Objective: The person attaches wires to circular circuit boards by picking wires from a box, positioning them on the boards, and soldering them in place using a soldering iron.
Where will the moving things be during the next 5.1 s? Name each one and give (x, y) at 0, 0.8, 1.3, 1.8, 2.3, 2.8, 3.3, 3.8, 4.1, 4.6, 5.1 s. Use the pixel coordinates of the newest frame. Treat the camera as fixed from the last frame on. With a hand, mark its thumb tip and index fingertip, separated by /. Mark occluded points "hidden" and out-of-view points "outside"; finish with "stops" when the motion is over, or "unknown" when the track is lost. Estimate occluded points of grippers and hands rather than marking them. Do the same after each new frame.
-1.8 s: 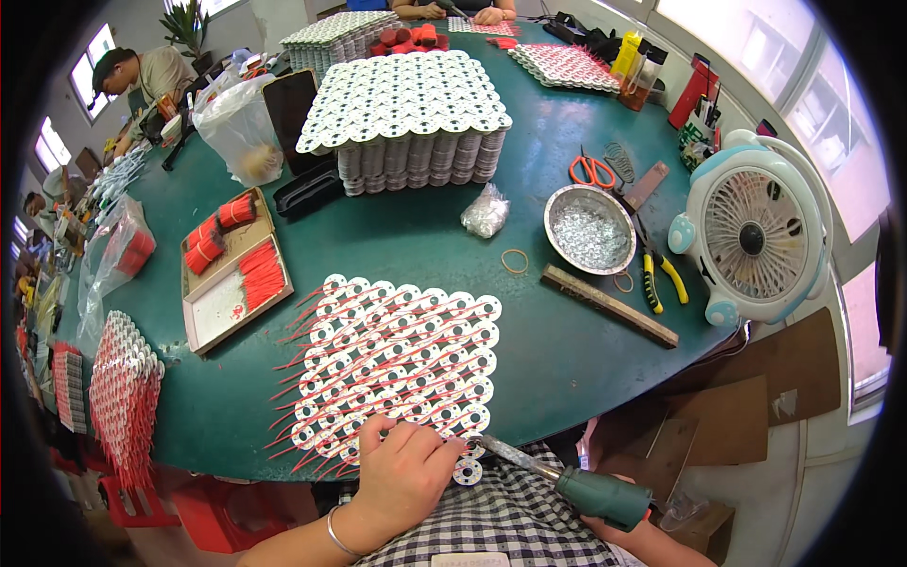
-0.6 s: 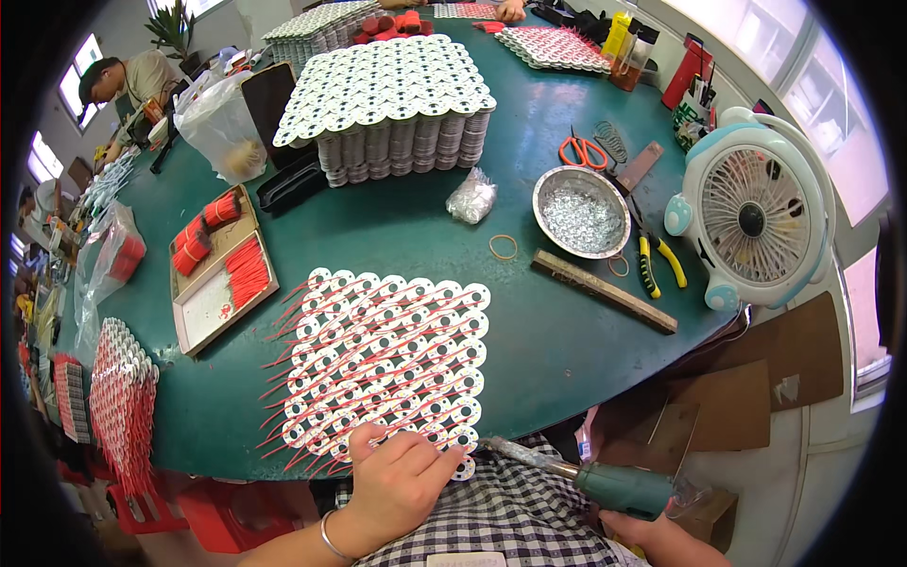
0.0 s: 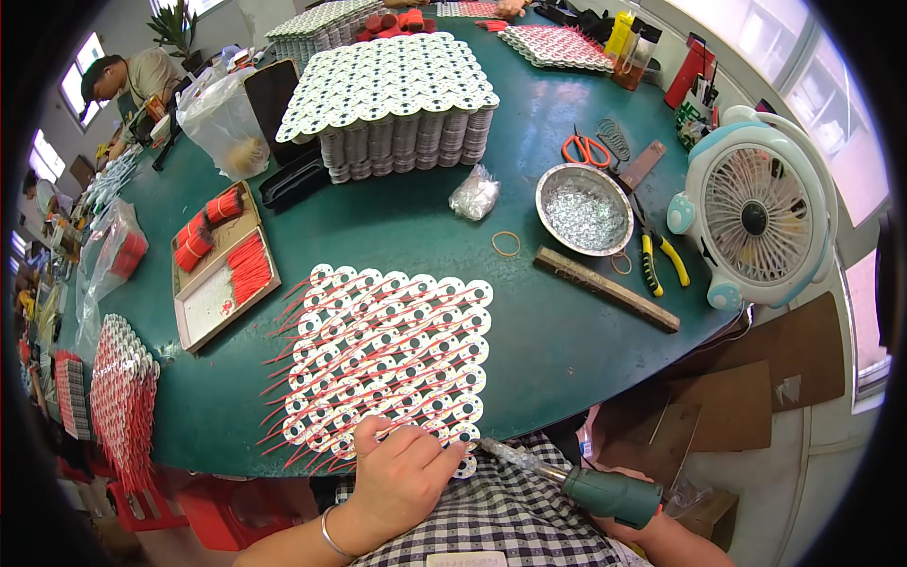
green soldering gun: (590, 488) (611, 482) (597, 494) (591, 497) (649, 419) (622, 380) (627, 382) (547, 383) (522, 406) (573, 434) (585, 443)
yellow-handled pliers: (655, 248) (655, 248) (655, 248) (655, 248) (655, 248) (655, 248) (655, 248) (655, 248) (655, 248) (655, 242) (759, 298)
left hand: (449, 456)/(455, 454) (444, 472)/(452, 472) (452, 480)/(457, 477) (451, 481)/(456, 478) (443, 482)/(449, 475) (261, 279)/(254, 263) (360, 387)/(361, 365) (534, 463)/(537, 410) (484, 466)/(467, 431) (484, 486)/(485, 457) (481, 492)/(495, 456)
right hand: (580, 512)/(571, 498) (606, 516)/(597, 488) (590, 515)/(589, 508) (583, 520)/(580, 503) (646, 457)/(620, 432) (635, 415)/(606, 399) (633, 398)/(585, 396) (511, 467)/(514, 435) (652, 343)/(649, 299) (654, 268)/(663, 253) (787, 338)/(772, 303)

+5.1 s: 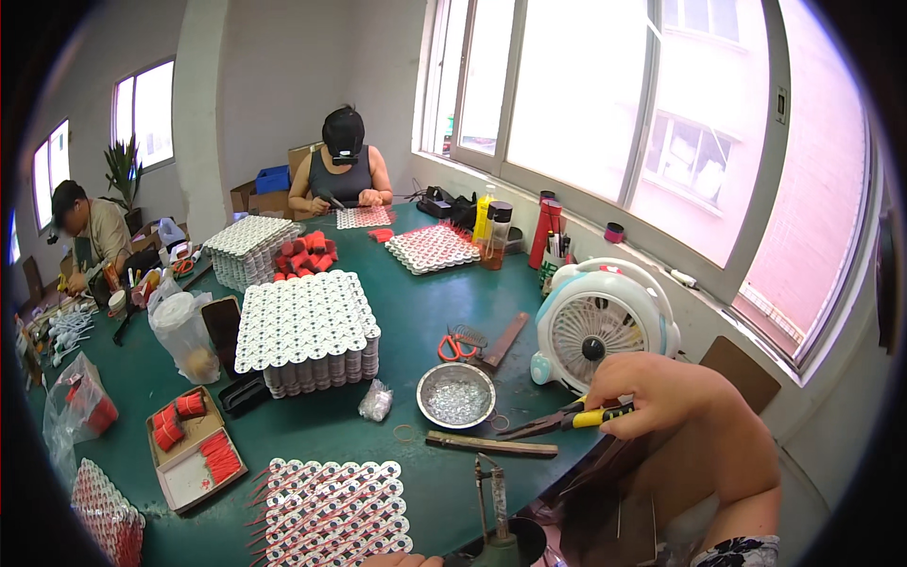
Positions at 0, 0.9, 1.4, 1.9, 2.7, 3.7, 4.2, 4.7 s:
green soldering gun: (500, 547) (498, 554) (499, 558) (501, 554) (455, 492) (533, 494) (376, 504) (469, 464)
sheet of round circuit boards with red wires: (336, 519) (336, 519) (336, 519) (336, 519) (336, 519) (315, 534) (310, 549) (301, 553)
yellow-handled pliers: (561, 420) (562, 444) (559, 449) (555, 443) (543, 411) stops
left hand: outside outside outside outside (441, 565)/(414, 532) outside outside outside
right hand: (610, 428)/(593, 411) (596, 451)/(592, 433) (594, 453)/(596, 437) (586, 447)/(582, 434) (557, 488)/(556, 486) (528, 531)/(506, 501) (393, 528)/(365, 521) (484, 487)/(443, 474)

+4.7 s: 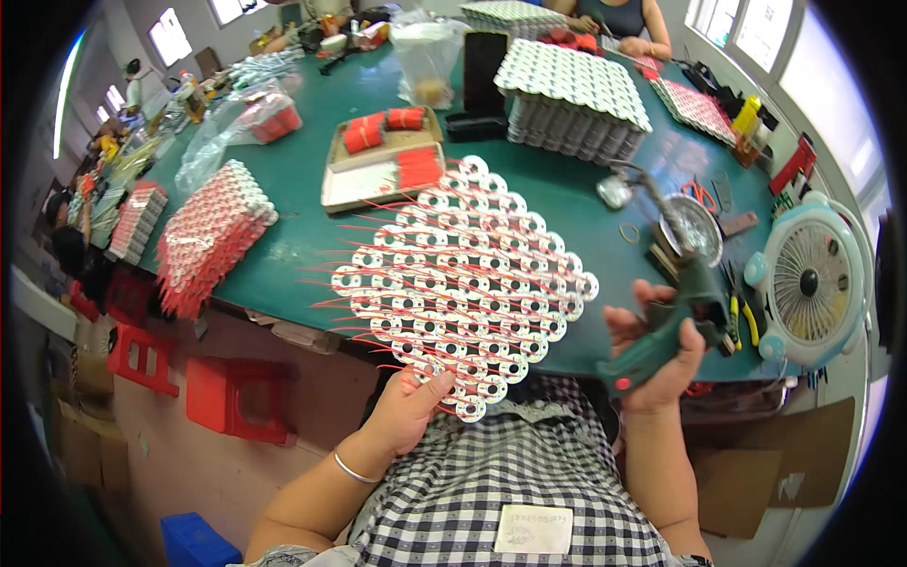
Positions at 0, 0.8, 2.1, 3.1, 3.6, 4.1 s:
green soldering gun: (694, 291) (674, 281) (688, 297) (712, 338) (715, 335) (725, 343)
sheet of round circuit boards with red wires: (465, 288) (201, 205) (216, 209) stops
sheet of white round circuit boards: (574, 79) (574, 79) (574, 79) (598, 64) (544, 266) (534, 279)
left hand: (449, 373)/(468, 363) (211, 199)/(219, 196) (289, 210)/(264, 185) (511, 44)/(529, 33) (488, 345)/(493, 320) (642, 273)/(654, 259)
right hand: (692, 324)/(662, 287) (674, 309)/(654, 290) (680, 315)/(654, 292) (708, 351)/(695, 329) (707, 347)/(699, 319) (713, 361)/(705, 333)

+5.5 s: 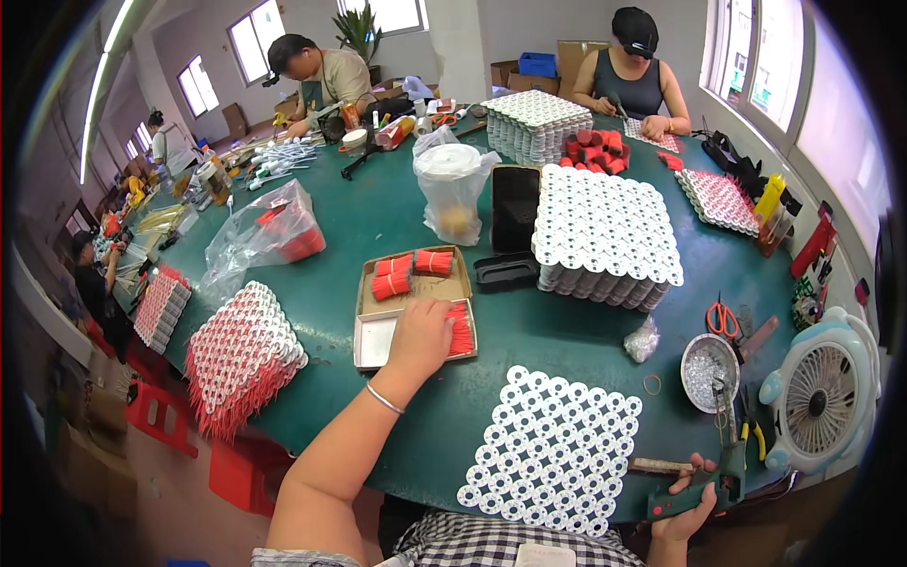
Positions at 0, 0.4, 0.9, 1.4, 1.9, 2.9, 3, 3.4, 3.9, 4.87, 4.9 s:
green soldering gun: (730, 465) (731, 465) (730, 466) (730, 466) (730, 468) (729, 460) (733, 461) (625, 499) (627, 476) (641, 422) (634, 418)
small bunch of red wires: hidden hidden hidden hidden (450, 315) (448, 378) (454, 377) (563, 500) (568, 495) (555, 478) (555, 477)
left hand: (451, 321)/(450, 309) (452, 319)/(451, 312) (452, 318)/(451, 311) (447, 314)/(448, 314) (447, 313)/(443, 312) (445, 384)/(452, 376) (455, 390)/(459, 382) (557, 513)/(570, 508) (560, 500)/(569, 503) (553, 485)/(561, 484) (553, 486)/(562, 485)
right hand: (714, 482)/(709, 459) (716, 483)/(710, 461) (715, 482)/(708, 460) (714, 481)/(709, 460) (714, 484)/(708, 461) (713, 480)/(707, 457) (714, 484)/(709, 459) (596, 535)/(597, 485) (609, 515)/(599, 462) (614, 475)/(621, 436) (601, 476)/(613, 434)

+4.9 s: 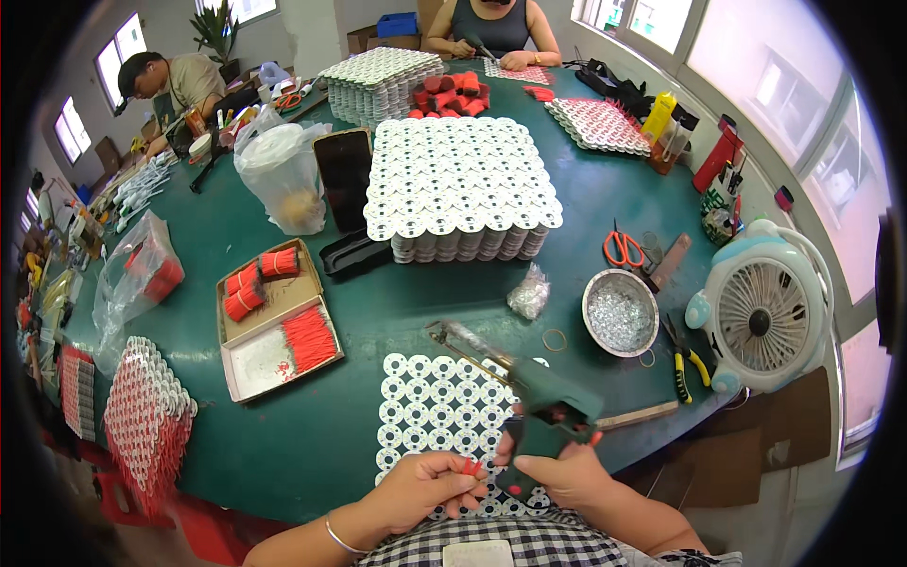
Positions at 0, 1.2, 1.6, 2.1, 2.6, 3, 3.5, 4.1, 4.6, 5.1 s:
green soldering gun: (536, 388) (587, 362) (559, 430) (532, 428) (526, 398) (576, 379) (564, 367) (514, 399) (505, 396) (528, 391)
small bunch of red wires: (469, 468) (469, 462) (477, 444) (475, 440) (487, 454) (393, 407) (398, 370) stops
left hand: (470, 479)/(481, 473) (469, 472)/(479, 469) (479, 444)/(488, 438) (464, 430)/(475, 428) (482, 458)/(500, 444) (386, 413)/(389, 403) (390, 379)/(392, 373) stops
right hand: (516, 461)/(517, 409) (536, 424)/(547, 389) (515, 455)/(518, 436) (502, 456)/(505, 445) (513, 459)/(495, 422) (573, 447)/(548, 397) (550, 419)/(538, 396) (518, 437)/(519, 421) (515, 433)/(506, 407) (525, 428)/(524, 414)

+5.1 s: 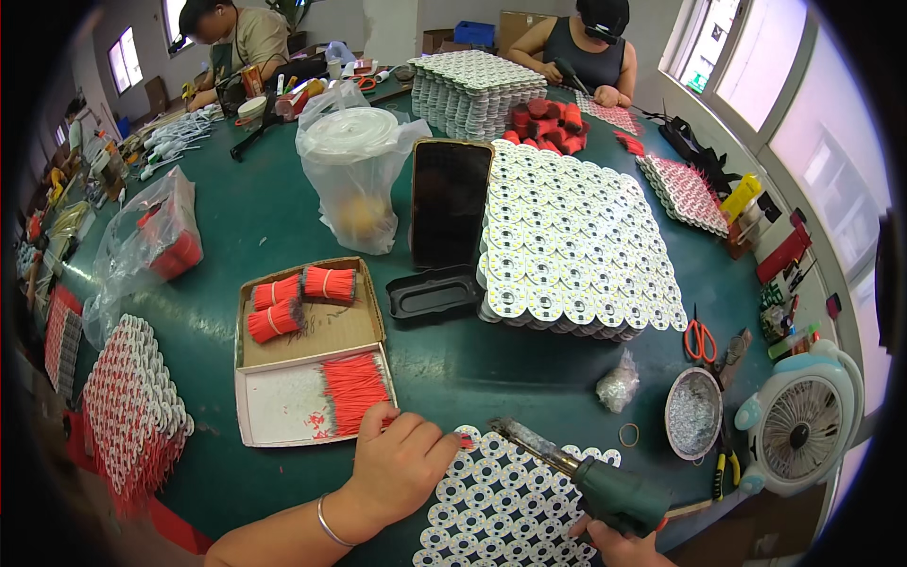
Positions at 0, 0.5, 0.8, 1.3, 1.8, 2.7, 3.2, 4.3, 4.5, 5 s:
green soldering gun: (598, 485) (583, 497) (573, 497) (605, 494) (567, 512) (583, 522) (566, 523) (565, 532) (557, 532) (581, 532)
small bunch of red wires: (463, 444) (469, 450) (468, 452) (462, 455) (454, 467) (457, 472) (460, 478) (443, 489) stops
left hand: (448, 448)/(449, 443) (452, 454)/(454, 450) (452, 454)/(452, 452) (451, 458)/(451, 451) (439, 477)/(444, 472) (440, 480)/(446, 471) (444, 486)/(452, 481) (431, 499)/(438, 494) (433, 499)/(438, 494) (438, 497)/(440, 495)
right hand: (587, 522)/(587, 507) (577, 532)/(579, 514) (572, 534)/(576, 512) (591, 530)/(588, 528) (564, 549)/(570, 524) (570, 552)/(576, 527) (569, 552)/(573, 531) (560, 565)/(566, 538) stops

